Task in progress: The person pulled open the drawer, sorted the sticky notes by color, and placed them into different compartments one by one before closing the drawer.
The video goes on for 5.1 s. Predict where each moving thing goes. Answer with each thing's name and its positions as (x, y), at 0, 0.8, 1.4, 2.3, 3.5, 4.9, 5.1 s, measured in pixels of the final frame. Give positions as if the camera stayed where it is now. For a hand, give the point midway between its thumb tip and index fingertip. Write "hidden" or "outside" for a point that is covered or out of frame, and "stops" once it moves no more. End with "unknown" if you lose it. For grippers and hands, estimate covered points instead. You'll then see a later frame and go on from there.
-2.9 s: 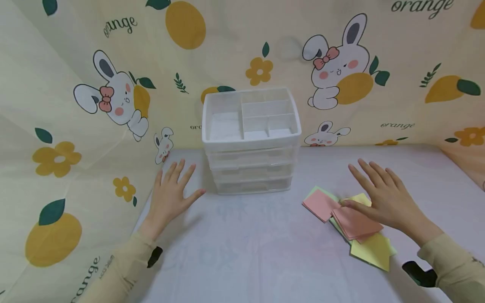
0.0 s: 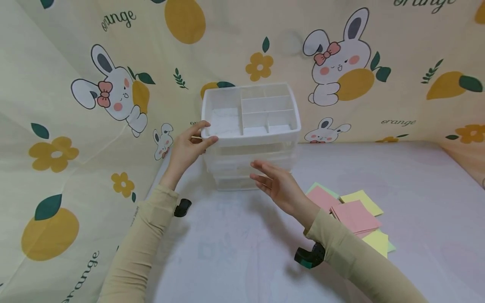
clear plastic drawer: (251, 157) (252, 167) (254, 173) stops
pink sticky note pad: (356, 216) (356, 216) (356, 216) (356, 216) (356, 216) (360, 211) (361, 207)
right hand: (262, 163) (262, 182) (266, 192) (287, 195) (360, 199) (371, 198) (374, 196)

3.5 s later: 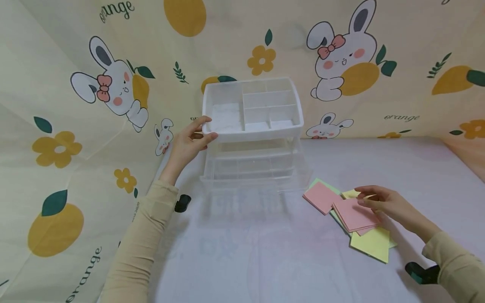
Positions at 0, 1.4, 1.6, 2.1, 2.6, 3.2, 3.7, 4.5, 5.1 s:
pink sticky note pad: (358, 213) (362, 207) (363, 204) (365, 192) (366, 177) (345, 156) (308, 140) (245, 150) (234, 162)
right hand: (362, 195) (373, 195) (377, 193) (381, 183) (385, 166) (364, 145) (331, 129) (265, 138) (250, 150)

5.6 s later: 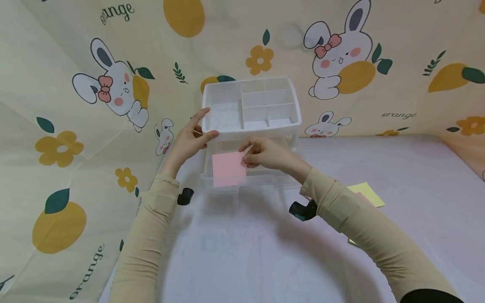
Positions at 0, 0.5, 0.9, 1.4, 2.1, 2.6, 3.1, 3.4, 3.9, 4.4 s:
right hand: (245, 157) (243, 161) (243, 160) (251, 147) (297, 128) (338, 132) (362, 150) (364, 164) (363, 185) (362, 197)

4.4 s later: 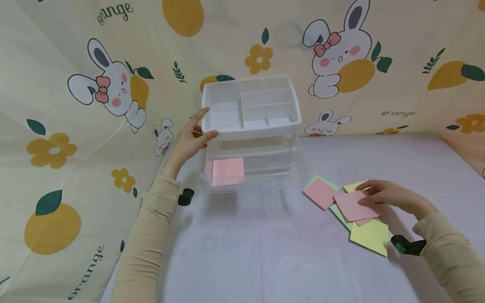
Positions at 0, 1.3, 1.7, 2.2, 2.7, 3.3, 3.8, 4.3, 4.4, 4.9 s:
pink sticky note pad: (356, 206) (358, 197) (359, 187) (354, 162) (328, 139) (279, 141) (267, 156) (263, 164) (263, 165) (261, 168)
right hand: (362, 196) (369, 184) (372, 175) (369, 150) (349, 130) (299, 133) (283, 145) (279, 156) stops

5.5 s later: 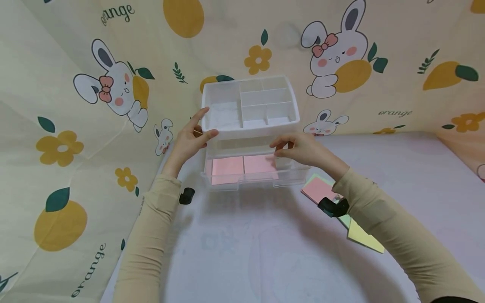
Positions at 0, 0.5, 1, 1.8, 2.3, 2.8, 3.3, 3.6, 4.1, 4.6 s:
pink sticky note pad: (355, 200) (355, 200) (355, 200) (355, 203) (355, 203) (357, 202) (361, 193) (359, 176) (343, 144) (315, 127)
right hand: (279, 150) (302, 139) (348, 153) (365, 194) (363, 197) (367, 191) (373, 182) (376, 167) (368, 137) (340, 122)

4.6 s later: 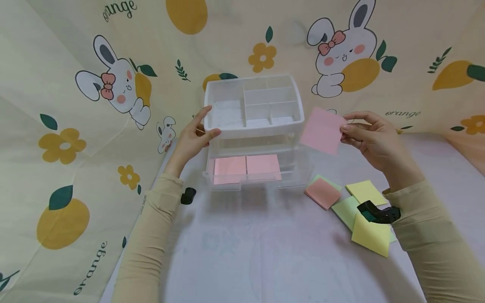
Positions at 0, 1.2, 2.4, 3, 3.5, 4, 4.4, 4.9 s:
pink sticky note pad: (324, 130) (282, 153) (283, 161) (283, 163) stops
right hand: (347, 123) (299, 138) (298, 146) (299, 148) (296, 149) (297, 141) (316, 139) (327, 158)

